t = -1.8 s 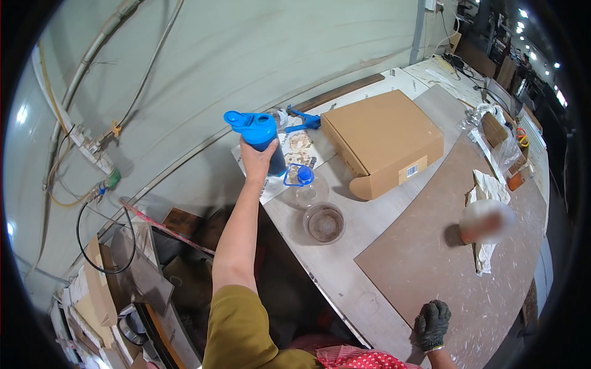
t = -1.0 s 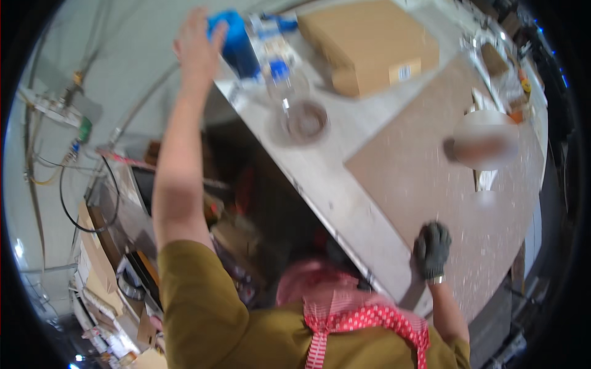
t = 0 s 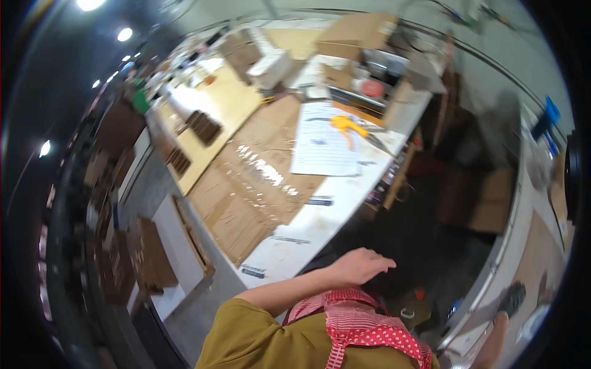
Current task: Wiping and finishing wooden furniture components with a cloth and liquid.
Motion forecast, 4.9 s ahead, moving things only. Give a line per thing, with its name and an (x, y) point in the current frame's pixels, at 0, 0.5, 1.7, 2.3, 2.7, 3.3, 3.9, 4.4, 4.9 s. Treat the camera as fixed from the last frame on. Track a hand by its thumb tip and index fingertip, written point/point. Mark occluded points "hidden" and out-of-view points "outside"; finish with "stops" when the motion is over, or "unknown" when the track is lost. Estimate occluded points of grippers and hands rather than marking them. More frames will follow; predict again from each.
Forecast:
left hand: (379, 270)/(390, 263) (326, 270)/(329, 267) (294, 238)/(295, 235) (291, 269)/(287, 268) (226, 293)/(229, 286) (186, 259)/(189, 253) (155, 200)/(157, 197) (151, 131)/(151, 124) (160, 119)/(162, 115)
right hand: (514, 287)/(520, 285) (395, 265)/(397, 252) (500, 304)/(502, 298) (428, 294)/(430, 287) (254, 241)/(255, 225) (258, 250)/(258, 233) (172, 147)/(172, 139) (179, 128)/(183, 126) (171, 129)/(174, 122)

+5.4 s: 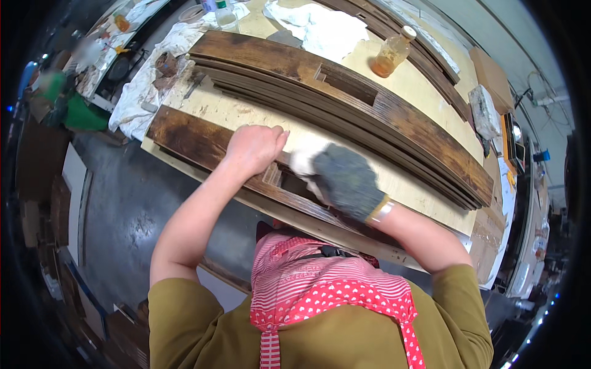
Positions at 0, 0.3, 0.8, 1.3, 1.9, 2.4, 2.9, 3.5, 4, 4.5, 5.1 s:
crumpled stained white rag: (307, 164) (336, 175) (436, 168) (487, 190) (486, 182) (426, 159) (424, 140) (219, 53) (212, 32) (488, 214) (472, 287)
dark stained plank with rectangular cutout: (379, 100) (379, 100) (379, 100) (379, 100) (379, 100) (379, 100) (379, 100) (379, 100) (379, 100) (365, 108) (351, 140)
left hand: (287, 135)/(275, 141) (281, 137)/(271, 143) (282, 123)/(283, 108) (349, 72)/(332, 75) (342, 70)/(327, 74) (349, 74)/(338, 72) (435, 158)/(437, 129) (216, 30)/(216, 27) (203, 17)/(204, 8) (346, 87)/(347, 75) (327, 112)/(324, 97)
right hand: (322, 184)/(328, 169) (337, 193)/(342, 179) (437, 177)/(443, 162) (485, 184)/(481, 178) (494, 173)/(497, 170) (438, 131)/(445, 129) (454, 146)/(458, 137) (453, 150)/(456, 147) (451, 147)/(457, 141) (495, 220)/(489, 207) (478, 289)/(472, 284)

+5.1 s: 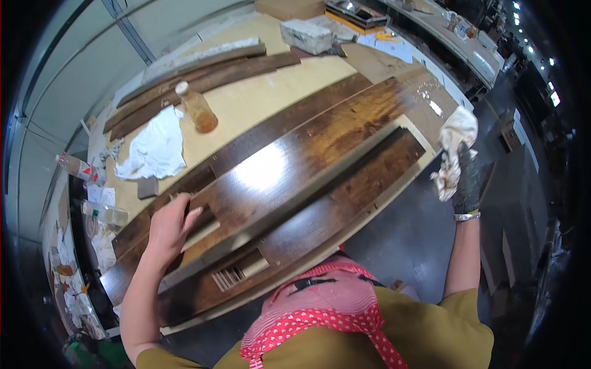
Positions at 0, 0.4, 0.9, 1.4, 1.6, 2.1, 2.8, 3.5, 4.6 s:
crumpled stained white rag: (454, 148) (385, 126) (378, 128) (382, 125) (364, 133) (430, 120) (137, 301) (132, 316) (443, 161)
dark stained plank with rectangular cutout: (248, 189) (283, 238) (285, 235) (278, 240) (278, 229) (278, 229) (278, 229) (278, 229) (270, 237)
left hand: (199, 214)/(189, 206) (239, 256)/(227, 242) (354, 212)/(352, 172) (348, 236)/(346, 205) (328, 239)/(306, 193) (374, 226)/(350, 177) (163, 298)/(156, 297) (130, 307)/(126, 304) (212, 280)/(208, 272)
right hand: (459, 145)/(450, 148) (393, 141)/(400, 121) (385, 141)/(390, 124) (386, 138)/(391, 121) (377, 155)/(377, 140) (442, 122)/(436, 106) (349, 175)/(340, 159) (352, 174)/(344, 158) (454, 136)/(449, 131)

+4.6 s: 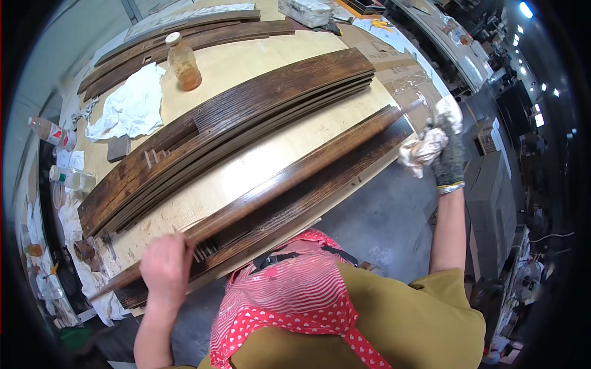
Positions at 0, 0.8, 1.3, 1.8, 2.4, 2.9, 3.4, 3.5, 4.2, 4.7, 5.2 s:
crumpled stained white rag: (429, 143) (415, 103) (391, 93) (292, 150) (103, 294) (117, 172) (140, 133) (174, 96) (394, 76) (429, 110) (428, 132)
dark stained plank with rectangular cutout: (249, 205) (273, 206) (264, 211) (276, 210) stops
dark stained plank with rectangular cutout: (222, 108) (222, 108) (222, 108) (222, 108) (222, 108) (222, 108) (222, 108) (222, 108) (226, 122) (243, 129) (273, 208)
left hand: (189, 250)/(184, 240) (231, 263)/(210, 221) (231, 261)/(212, 217) (293, 217)/(279, 178) (90, 287)/(85, 286) (112, 182)/(107, 175) (152, 161)/(131, 120) (151, 139)/(127, 97) (176, 136)/(171, 131) (161, 177)/(153, 166) (236, 261)/(226, 246)
right hand: (443, 121)/(438, 116) (413, 118)/(411, 103) (397, 108)/(400, 91) (315, 177)/(301, 145) (305, 152)/(294, 129) (248, 93)/(234, 87) (138, 129)/(140, 95) (169, 86)/(167, 55) (392, 68)/(397, 66) (430, 108)/(436, 97) (428, 125)/(434, 118)

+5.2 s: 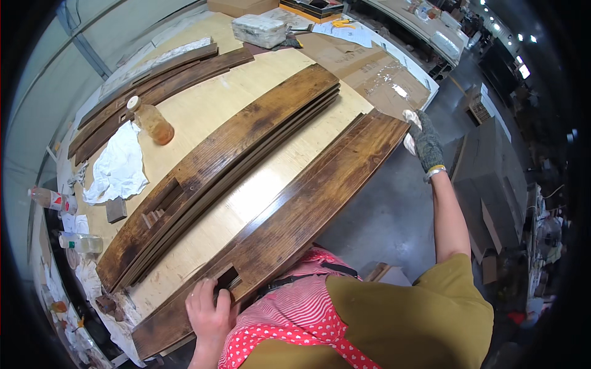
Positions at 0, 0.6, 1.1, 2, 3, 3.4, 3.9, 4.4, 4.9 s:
crumpled stained white rag: (411, 129) (312, 176) (282, 190) (146, 318) (144, 335) (147, 339) (146, 336) (151, 363) (232, 245)
dark stained plank with rectangular cutout: (268, 242) (254, 238) (254, 238) (254, 238) (236, 255) (233, 261) (227, 265) stops
left hand: (236, 300)/(223, 289) (243, 295)/(212, 262) (257, 281)/(226, 249) (142, 321)/(138, 313) (148, 324)/(139, 320) (150, 325)/(140, 320) (147, 325)/(139, 318) (137, 345)/(130, 337) (224, 310)/(178, 268)
right hand: (409, 123)/(414, 112) (339, 158)/(332, 140) (300, 199)/(285, 174) (262, 229)/(244, 207) (262, 224)/(248, 205) (263, 224)/(250, 206) (261, 221)/(249, 205) (261, 224)/(248, 207) (219, 241)/(212, 191)

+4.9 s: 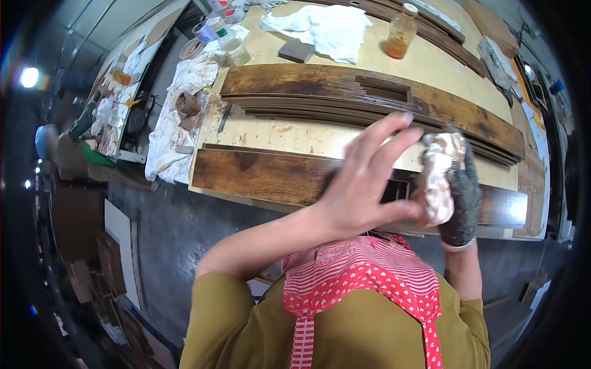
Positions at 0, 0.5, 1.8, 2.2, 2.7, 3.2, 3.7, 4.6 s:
crumpled stained white rag: (438, 177) (555, 228) (491, 180) (475, 170) (457, 170) (462, 168) (448, 83) (514, 127)
dark stained plank with rectangular cutout: (392, 189) (398, 183) (376, 195) (376, 204) stops
left hand: (411, 215)/(410, 147) (340, 201)/(349, 182) (357, 171)/(358, 160) (306, 146)/(304, 141) (312, 140)/(310, 124) (322, 129)/(317, 113) (359, 62)/(354, 49) (353, 66)/(344, 62)

